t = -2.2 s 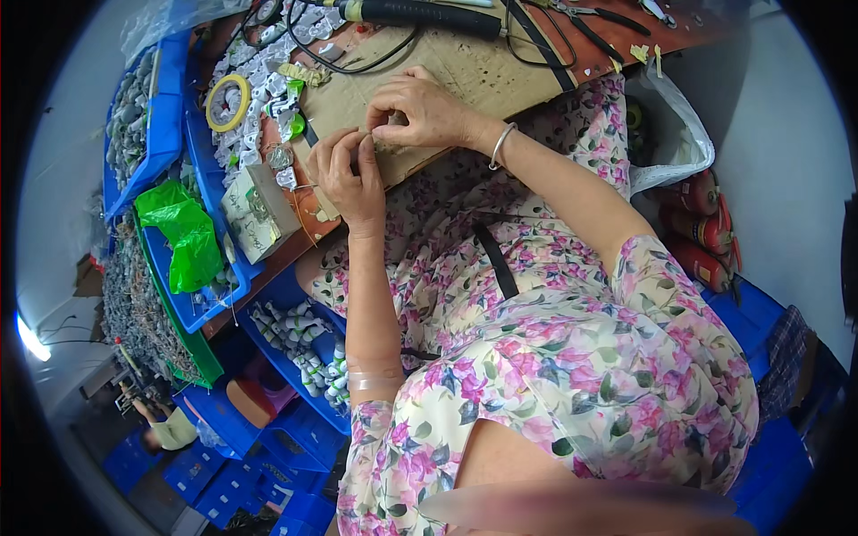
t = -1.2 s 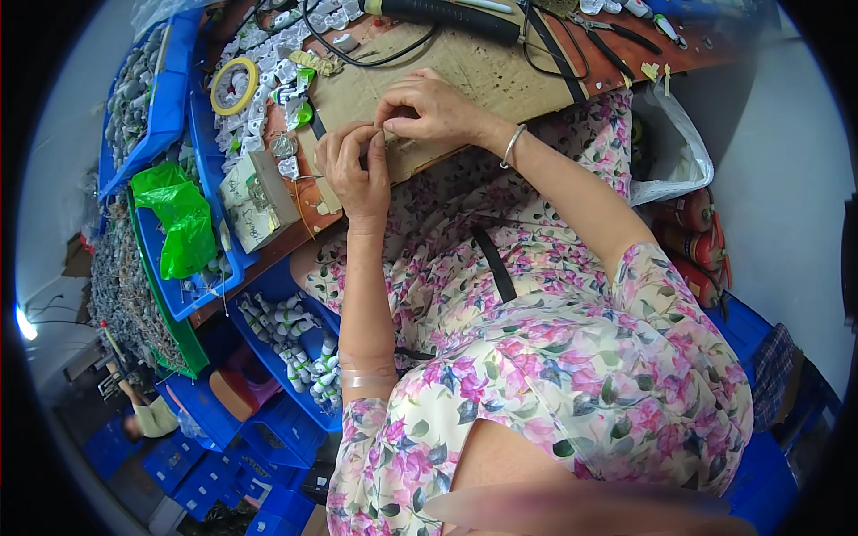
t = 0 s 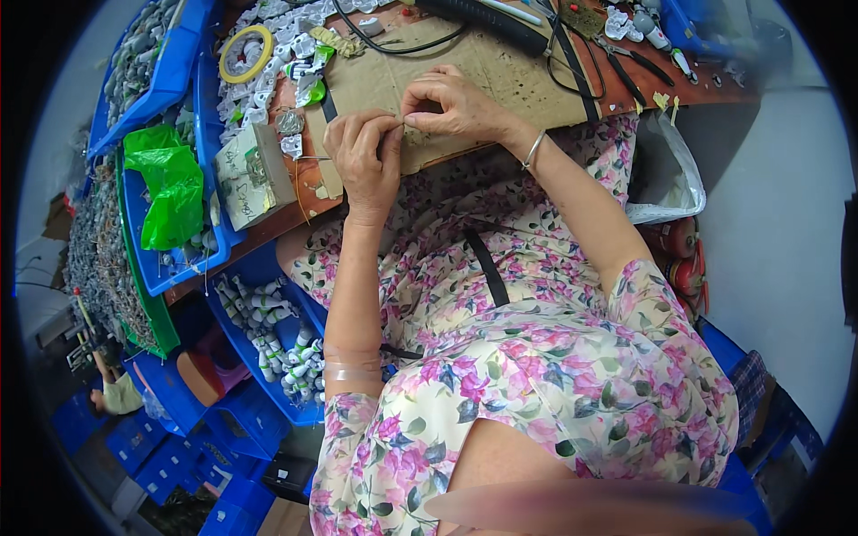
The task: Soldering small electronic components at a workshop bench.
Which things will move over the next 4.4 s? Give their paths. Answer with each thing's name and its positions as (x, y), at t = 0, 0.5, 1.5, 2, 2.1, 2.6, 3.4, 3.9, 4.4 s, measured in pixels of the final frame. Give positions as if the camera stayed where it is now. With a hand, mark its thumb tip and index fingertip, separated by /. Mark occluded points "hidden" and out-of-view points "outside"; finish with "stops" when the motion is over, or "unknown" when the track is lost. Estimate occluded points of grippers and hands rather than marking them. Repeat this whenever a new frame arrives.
grey and white plastic figure: hidden hidden hidden (375, 136) (375, 134) (360, 115) (328, 133) (323, 148) (347, 128)
left hand: (400, 128)/(395, 124) (400, 128)/(394, 125) (397, 126)/(391, 122) (394, 125)/(387, 122) (392, 124)/(387, 120) (372, 104)/(364, 101) (334, 129)/(322, 116) (326, 146)/(313, 133) (356, 134)/(341, 120)
right hand: (407, 124)/(413, 118) (407, 125)/(412, 116) (404, 123)/(408, 114) (396, 125)/(401, 113) (398, 108)/(405, 98) (417, 82)/(416, 58) (775, 67)/(779, 62) (749, 34)/(749, 42) (747, 35)/(745, 38)

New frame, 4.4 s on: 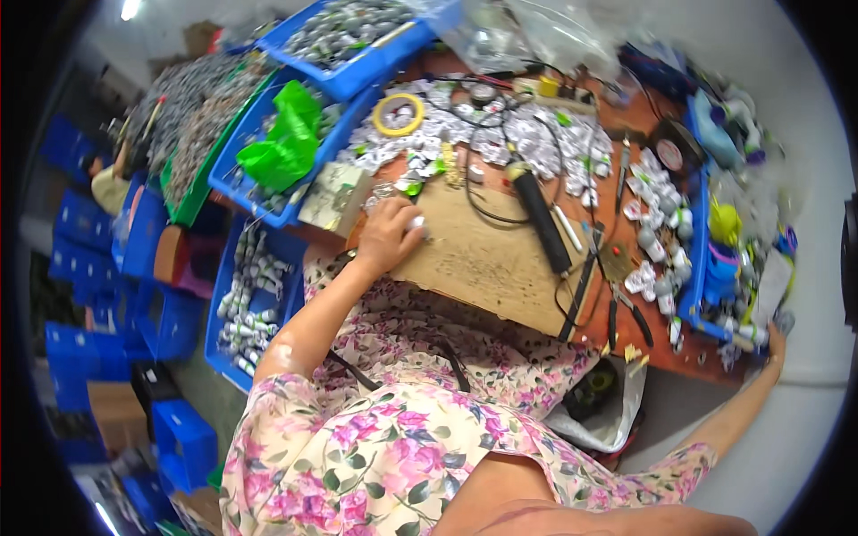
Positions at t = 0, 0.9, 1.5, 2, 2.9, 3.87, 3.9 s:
grey and white plastic figure: (416, 221) (414, 221) (391, 218) (394, 213) (395, 212) (421, 201) (424, 198)
left hand: (418, 229)/(416, 212) (419, 225)/(414, 210) (391, 219)/(393, 202) (396, 215)/(396, 200) (397, 213)/(397, 198) (427, 209)/(429, 194) (429, 213)/(430, 198)
right hand: (770, 319)/(768, 321) (764, 315)/(766, 327) (774, 319)/(769, 328) (780, 330)/(770, 335) (782, 342)/(775, 348) (474, 260)/(472, 262) (470, 257)/(467, 259)

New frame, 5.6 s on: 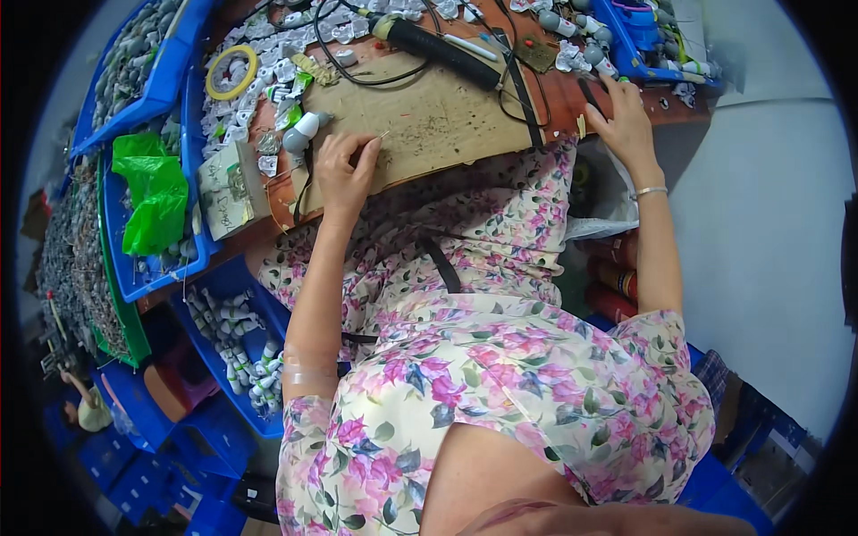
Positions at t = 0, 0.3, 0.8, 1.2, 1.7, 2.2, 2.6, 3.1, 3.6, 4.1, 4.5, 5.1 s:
black-handled wire cutters: (590, 88) (509, 159) (475, 159) (479, 117) (477, 100) (475, 113) (458, 108) (485, 116) (451, 171) (420, 124) (422, 113) (444, 164)
tiny component with wire leads: (382, 135) (379, 137) (379, 131) (380, 126) hidden hidden hidden hidden hidden (400, 144) (409, 145) (409, 147)
left hand: (376, 140)/(370, 144) (372, 144)/(367, 147) (375, 140)/(369, 138) (432, 151)/(424, 140) (455, 134)/(444, 135) (461, 137)/(448, 140) (449, 132)/(438, 134) (372, 121)/(367, 115) (384, 141)/(378, 136) (401, 153)/(396, 137) (405, 153)/(401, 146) (400, 151)/(395, 151)
right hand: (584, 108)/(596, 77) (532, 169)/(497, 166) (483, 180)/(452, 167) (504, 124)/(472, 124) (486, 103)/(475, 114) (478, 120)/(485, 127) (467, 117)/(462, 120) (500, 126)/(460, 105) (445, 184)/(434, 177) (416, 142)/(418, 121) (412, 134)/(413, 117) (442, 172)/(444, 175)

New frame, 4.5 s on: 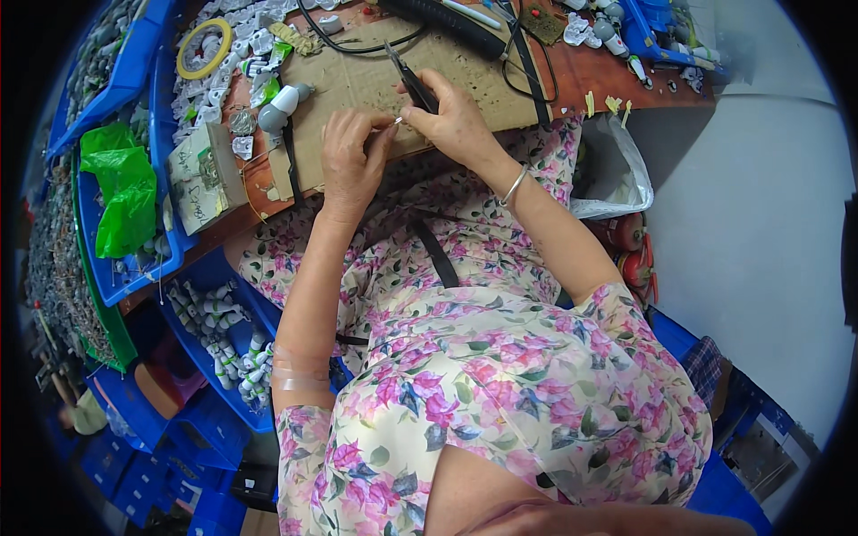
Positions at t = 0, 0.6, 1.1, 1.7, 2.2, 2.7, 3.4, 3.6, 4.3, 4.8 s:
black-handled wire cutters: (413, 84) (438, 141) (433, 146) (431, 144) (432, 143) (433, 144) (438, 133) (434, 140) stops
right hand: (402, 107)/(403, 89) (435, 150)/(436, 153) (432, 157)/(433, 153) (431, 155)/(433, 153) (432, 153)/(435, 153) (434, 153)/(438, 154) (439, 143)/(442, 145) (435, 151)/(440, 149) (430, 156)/(435, 153) (430, 156)/(437, 152)

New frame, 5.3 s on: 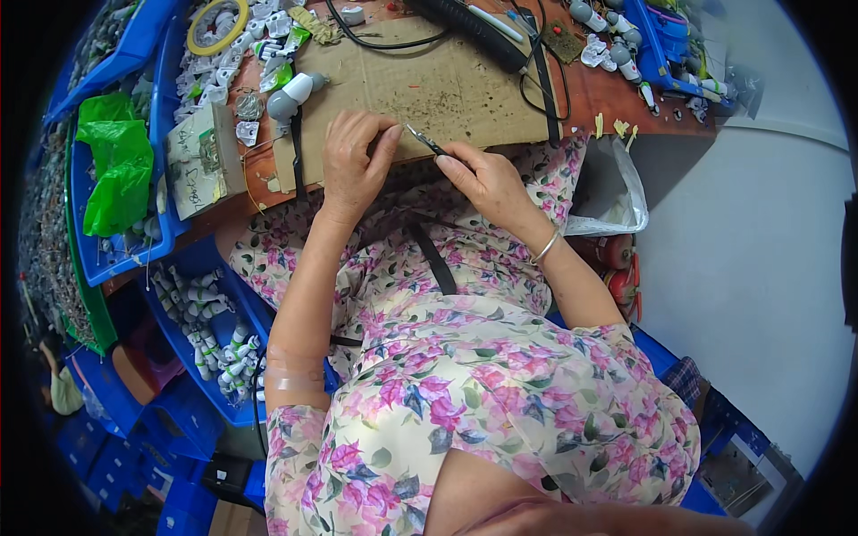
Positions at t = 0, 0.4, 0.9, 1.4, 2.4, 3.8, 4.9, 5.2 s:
black-handled wire cutters: (437, 150) (510, 125) (596, 80) stops
left hand: (397, 128)/(389, 129) (392, 128)/(386, 130) (391, 127)/(383, 128) (378, 122)/(371, 125) (370, 120)/(365, 119) (349, 115)/(340, 118) stops
right hand: (439, 162)/(444, 155) (516, 134)/(513, 119) (587, 84)/(613, 76) (393, 132)/(393, 120) (386, 121)/(388, 118) (607, 129)/(611, 131) (585, 136)/(595, 126) (602, 145)/(613, 136)

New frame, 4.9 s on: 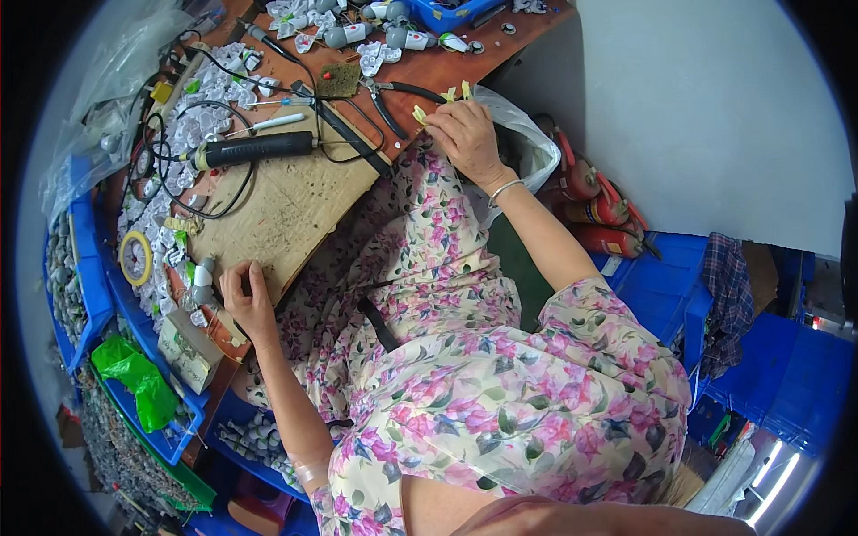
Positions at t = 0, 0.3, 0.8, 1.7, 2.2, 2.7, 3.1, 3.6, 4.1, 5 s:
grey and white plastic figure: (202, 280) (202, 280) (202, 280) (202, 280) (202, 280) (202, 280) (202, 280) (202, 280) (202, 280) (222, 278)
small piece of yellow tape: (449, 95) (449, 95) (446, 95) (446, 99) (444, 100) (319, 167) (264, 211) (274, 212) (269, 214) hidden
left hand: (252, 265)/(251, 269) (251, 266)/(249, 271) (252, 266)/(249, 271) (253, 260)/(250, 265) (315, 189)/(312, 187) (280, 223)/(276, 222) (273, 218)/(269, 217) (278, 221)/(273, 218) (255, 237)/(249, 229) (237, 268)/(216, 257)
right hand: (431, 131)/(430, 117) (455, 124)/(455, 109) (449, 92)/(451, 93) (455, 115)/(458, 107) (450, 101)/(447, 103) (328, 164)/(326, 167) (276, 201)/(275, 196) (287, 213)/(282, 202) (284, 213)/(280, 201) (241, 242)/(241, 232)

